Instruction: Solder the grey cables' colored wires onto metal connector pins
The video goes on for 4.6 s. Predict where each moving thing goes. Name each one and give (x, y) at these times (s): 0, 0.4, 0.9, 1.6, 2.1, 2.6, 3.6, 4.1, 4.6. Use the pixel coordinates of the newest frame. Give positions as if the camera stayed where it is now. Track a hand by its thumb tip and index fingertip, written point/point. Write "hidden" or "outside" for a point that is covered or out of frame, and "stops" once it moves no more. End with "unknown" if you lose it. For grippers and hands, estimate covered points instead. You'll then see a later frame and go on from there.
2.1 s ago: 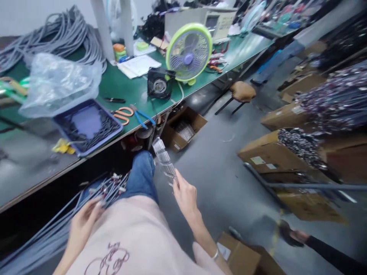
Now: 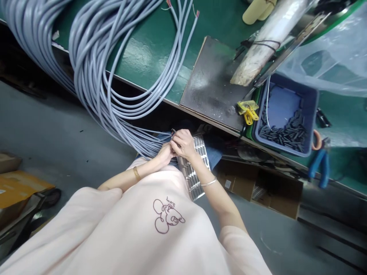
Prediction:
clear plastic connector tray: (194, 170) (194, 168) (195, 160) (194, 159) (193, 160) (193, 162) (188, 159) (188, 163) (187, 163)
clear plastic tray lid: (194, 170) (194, 168) (195, 160) (194, 159) (193, 160) (193, 162) (200, 164) (206, 172) (207, 174)
left hand: (175, 140)/(176, 144) (175, 141)/(175, 145) (188, 135)/(182, 140) (178, 126)/(176, 132) (167, 145)/(166, 145) (163, 145)/(158, 148) (179, 158)/(188, 151) stops
right hand: (170, 140)/(172, 145) (168, 139)/(176, 146) (188, 118)/(187, 130) (178, 127)/(176, 138) (159, 141)/(163, 151) (157, 151)/(161, 159) (164, 182)/(179, 182) (196, 189)/(201, 200) (203, 191)/(207, 204)

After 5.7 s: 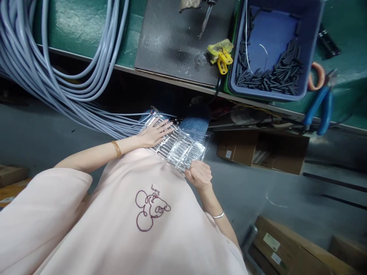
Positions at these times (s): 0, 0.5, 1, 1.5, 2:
clear plastic tray lid: (188, 148) (205, 154) (225, 163) hidden hidden
left hand: (164, 139)/(173, 130) (164, 138)/(173, 128) (165, 133)/(172, 125) (149, 112)/(152, 117) (157, 121)/(158, 126)
right hand: (186, 168)/(192, 181) (200, 185)/(205, 198) (219, 228)/(206, 196) (201, 153)/(207, 148) (198, 155)/(200, 149)

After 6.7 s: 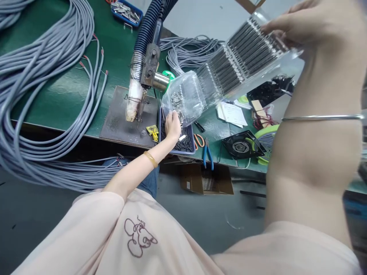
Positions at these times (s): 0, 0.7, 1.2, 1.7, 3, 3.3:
clear plastic connector tray: hidden hidden (232, 54) (237, 59) (255, 53) (261, 49)
left hand: (173, 112)/(174, 109) (190, 122)/(188, 104) (202, 105)/(206, 87) (198, 99)/(205, 81) (193, 97)/(207, 75) (195, 101)/(211, 79)

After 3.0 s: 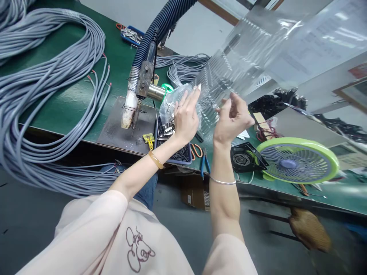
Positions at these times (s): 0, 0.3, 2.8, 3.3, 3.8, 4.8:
clear plastic connector tray: (241, 69) (245, 65) hidden (226, 197) (226, 197) hidden
left hand: (187, 108)/(200, 88) (188, 111)/(203, 91) (164, 189)/(162, 187) (149, 184)/(148, 183) (144, 192)/(141, 190) (90, 128)/(93, 125)

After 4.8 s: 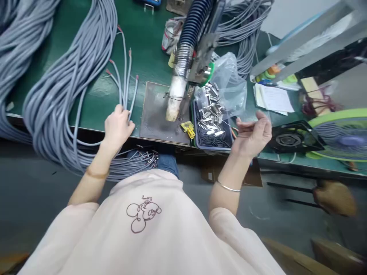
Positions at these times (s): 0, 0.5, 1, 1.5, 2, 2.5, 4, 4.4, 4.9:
grey cable with colored wires: (122, 105) (131, 106) (178, 150) (168, 142) (179, 143) (178, 143) (176, 146) (175, 139) (173, 135)
metal connector: hidden hidden hidden (247, 124) (220, 138) (201, 138) (193, 143) (182, 137) (181, 134)
left hand: (129, 124)/(130, 119) (141, 111)/(133, 108) (186, 154)/(183, 152) (175, 143)/(170, 141) (185, 145)/(177, 143) (186, 145)/(178, 146) (186, 147)/(175, 147) (180, 141)/(174, 142) (179, 136)/(173, 138)

